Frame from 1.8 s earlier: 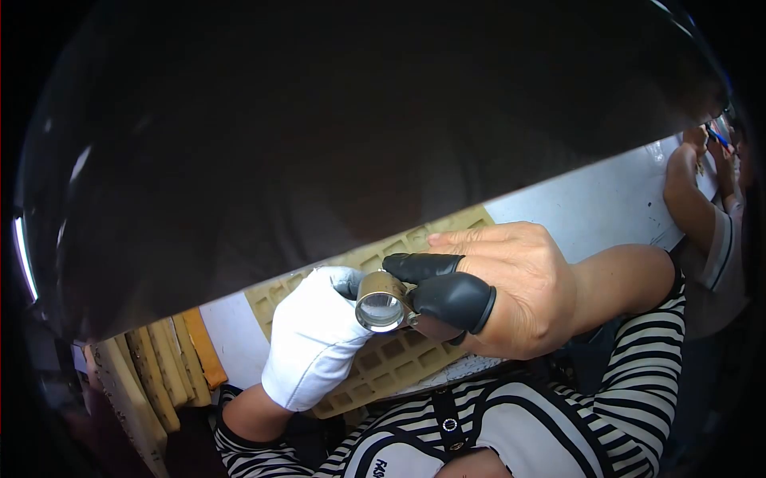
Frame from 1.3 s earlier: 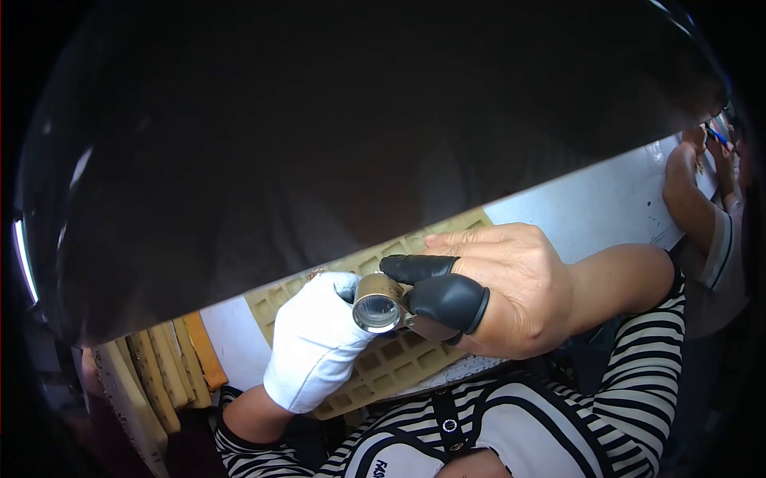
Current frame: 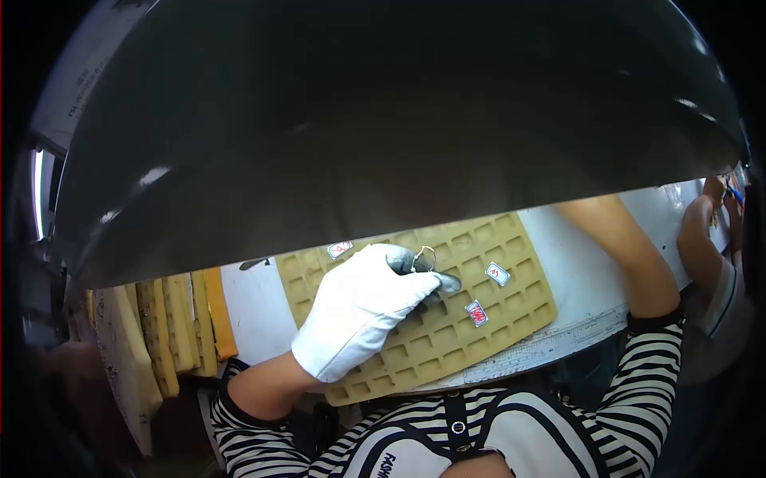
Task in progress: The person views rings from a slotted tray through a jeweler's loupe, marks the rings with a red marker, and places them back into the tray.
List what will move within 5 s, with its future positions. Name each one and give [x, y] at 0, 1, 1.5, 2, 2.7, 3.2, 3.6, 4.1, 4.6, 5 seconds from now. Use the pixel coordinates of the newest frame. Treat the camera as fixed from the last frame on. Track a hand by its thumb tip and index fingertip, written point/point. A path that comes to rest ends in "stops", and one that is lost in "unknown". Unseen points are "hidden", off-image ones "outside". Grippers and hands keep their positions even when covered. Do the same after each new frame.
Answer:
thin metal ring: [424, 259] [439, 277] [453, 194] stops
thin metal ring: hidden hidden [340, 290] [372, 280] [440, 259] [429, 267] stops
left hand: [438, 280]/[435, 293] [452, 290]/[433, 288] [452, 377]/[488, 350] [452, 377]/[487, 353] [446, 325]/[474, 299] [437, 280]/[445, 291] [437, 278]/[446, 291] [443, 279]/[448, 293] [450, 280]/[446, 282] [446, 296]/[451, 296]
right hand: [551, 159]/[535, 135] [462, 276]/[449, 260] [486, 182]/[469, 171] [372, 291]/[373, 279] [463, 248]/[455, 243] [467, 253]/[447, 236] [463, 259]/[446, 244] [465, 255]/[449, 251] [459, 277]/[453, 260] [477, 299]/[477, 286]

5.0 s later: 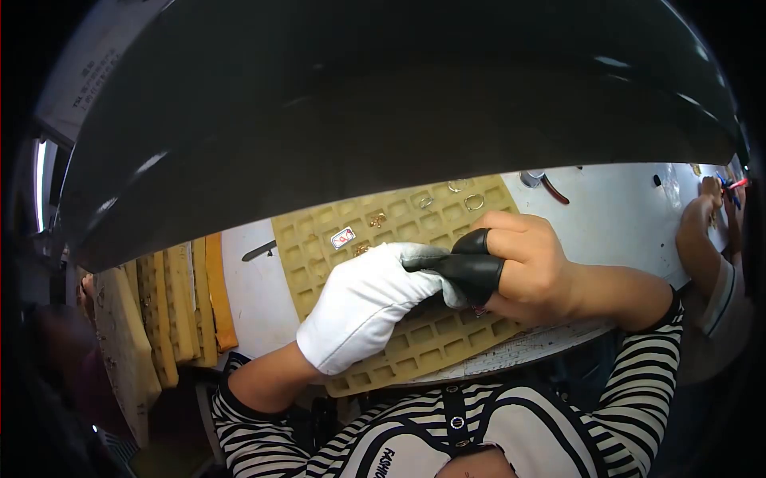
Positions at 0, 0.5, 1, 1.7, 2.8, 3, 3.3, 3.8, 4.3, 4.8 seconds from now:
metal jeweler's loupe: [531, 178] [531, 178] [531, 178] [531, 178] [474, 255] [459, 272] [454, 285] [449, 288] stops
left hand: [448, 284]/[453, 285] [442, 273]/[452, 277] [434, 261]/[443, 277] [460, 273]/[458, 278] [430, 265]/[437, 276] [437, 265]/[449, 282] [451, 277]/[454, 290] [433, 283]/[443, 278] [461, 289]/[462, 289] [462, 291]/[469, 298]
right hand: [479, 288]/[479, 274] [456, 279]/[449, 263] [458, 260]/[446, 251] [462, 258]/[456, 258] [511, 212]/[517, 200] [497, 288]/[502, 265] [489, 298]/[515, 287] [497, 302]/[529, 295] stops

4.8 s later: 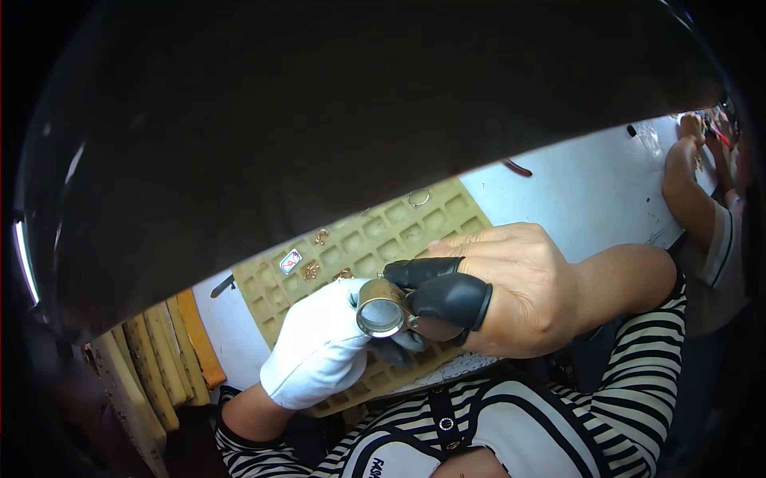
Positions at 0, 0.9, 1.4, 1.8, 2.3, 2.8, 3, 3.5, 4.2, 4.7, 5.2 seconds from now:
metal jeweler's loupe: [387, 310] [488, 150] [492, 158] stops
yellow slotted tray: [371, 293] [371, 293] [371, 293] [371, 293] [355, 292] [355, 302] [318, 356] [362, 309] [371, 295] stops
red marker: hidden hidden hidden hidden hidden hidden [307, 163] [307, 163] [398, 153] [472, 152] [478, 185]
thin metal ring: hidden [387, 293] hidden hidden hidden hidden hidden hidden [401, 259] [422, 256] [421, 253]
left hand: [404, 307]/[420, 310] [394, 309]/[409, 305] [422, 319]/[434, 324] [424, 327]/[434, 327] [198, 344]/[213, 324] [218, 416]/[217, 370] [207, 457]/[199, 413] [235, 406]/[238, 366] [410, 279]/[424, 271] [427, 266]/[441, 274] [429, 258]/[444, 270]
right hand: [450, 316]/[487, 307] [517, 162]/[516, 151] [519, 160]/[514, 139] [487, 224]/[496, 210] [474, 216]/[486, 194] [485, 258]/[487, 212] [440, 356]/[443, 309] [475, 259]/[495, 241] [345, 117]/[340, 112] [479, 181]/[452, 177] [476, 207]/[446, 199]

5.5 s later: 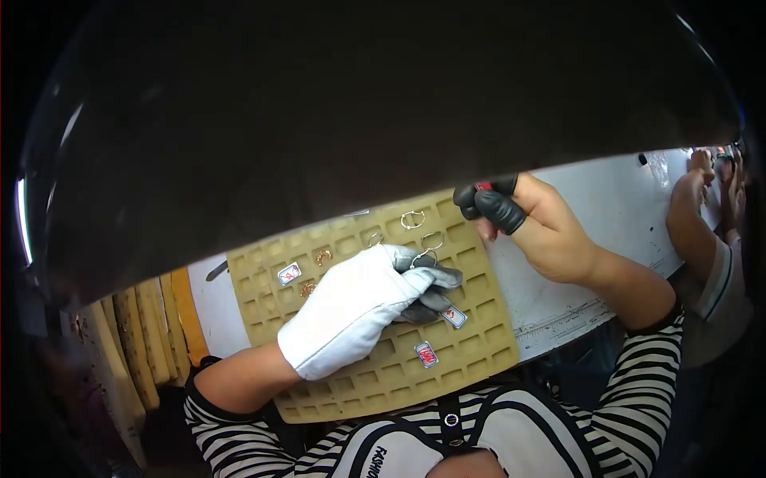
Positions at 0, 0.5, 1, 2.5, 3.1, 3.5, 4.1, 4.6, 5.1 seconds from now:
red marker: [483, 188] [497, 184] [551, 245] [536, 279] [537, 282] [538, 282] [538, 280] [542, 267] [537, 269]
right hand: [478, 211]/[454, 203] [497, 209]/[467, 199] [478, 244]/[497, 215] [462, 288]/[456, 254] [460, 289]/[455, 256] [457, 289]/[456, 258] [461, 291]/[455, 257] [467, 272]/[463, 240] [469, 257]/[454, 234]

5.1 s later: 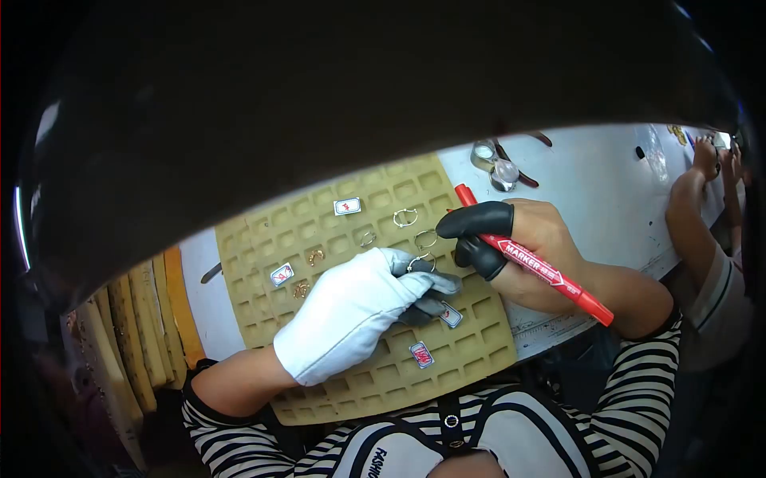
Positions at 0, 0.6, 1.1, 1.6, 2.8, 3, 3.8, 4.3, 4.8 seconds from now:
red marker: [535, 265] [524, 258] [483, 257] [491, 281] [540, 246] [525, 252] [537, 272] stops
thin metal ring: [420, 264] [409, 258] [397, 250] hidden hidden hidden hidden hidden hidden
thin metal ring: [426, 239] [426, 239] [426, 239] [421, 255] [413, 256] stops
left hand: [433, 267]/[449, 285] [414, 267]/[424, 281] [380, 277]/[389, 268] [420, 287]/[409, 252] [418, 265]/[424, 272] [417, 265]/[424, 270] [414, 263]/[428, 281] [413, 261]/[430, 280] [420, 260]/[431, 277]
right hand: [465, 253]/[450, 230] [466, 245]/[442, 217] [478, 239]/[474, 232] [484, 267]/[506, 265] [466, 247]/[453, 206] [471, 241]/[459, 206] [460, 281]/[455, 257] stops

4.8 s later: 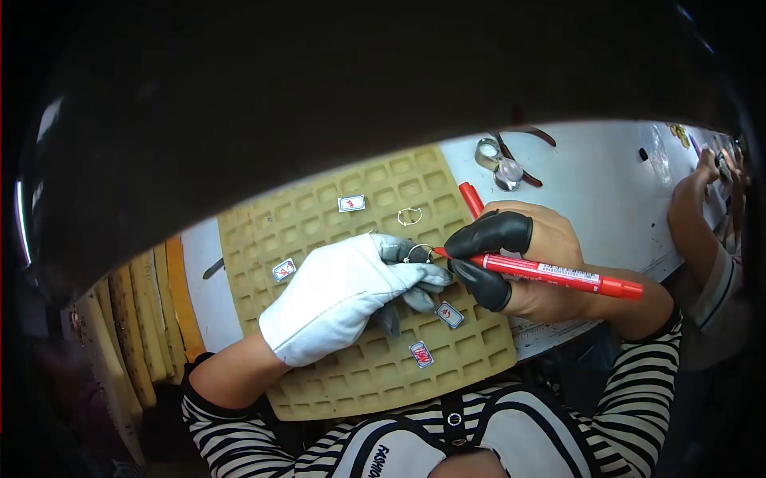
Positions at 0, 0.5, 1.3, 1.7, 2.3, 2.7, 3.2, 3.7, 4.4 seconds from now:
red marker: [539, 271] [539, 269] [540, 270] [539, 270] [542, 267] [540, 268] [547, 263] [549, 254] [467, 230]
thin metal ring: [419, 255] [418, 254] [419, 253] [421, 253] [419, 252] [419, 252] [421, 253] [413, 240] [414, 279]
left hand: [426, 257]/[436, 274] [417, 262]/[433, 280] [421, 263]/[426, 272] [423, 264]/[426, 272] [428, 260]/[426, 270] [429, 261]/[430, 272] [426, 261]/[433, 271] [415, 252]/[422, 261] [392, 258]/[386, 213]
right hand: [463, 281]/[456, 253] [463, 282]/[457, 252] [462, 282]/[461, 253] [462, 282]/[460, 254] [462, 276]/[465, 252] [464, 281]/[463, 252] [469, 270]/[472, 243] [469, 260]/[472, 230] [460, 219]/[465, 217]

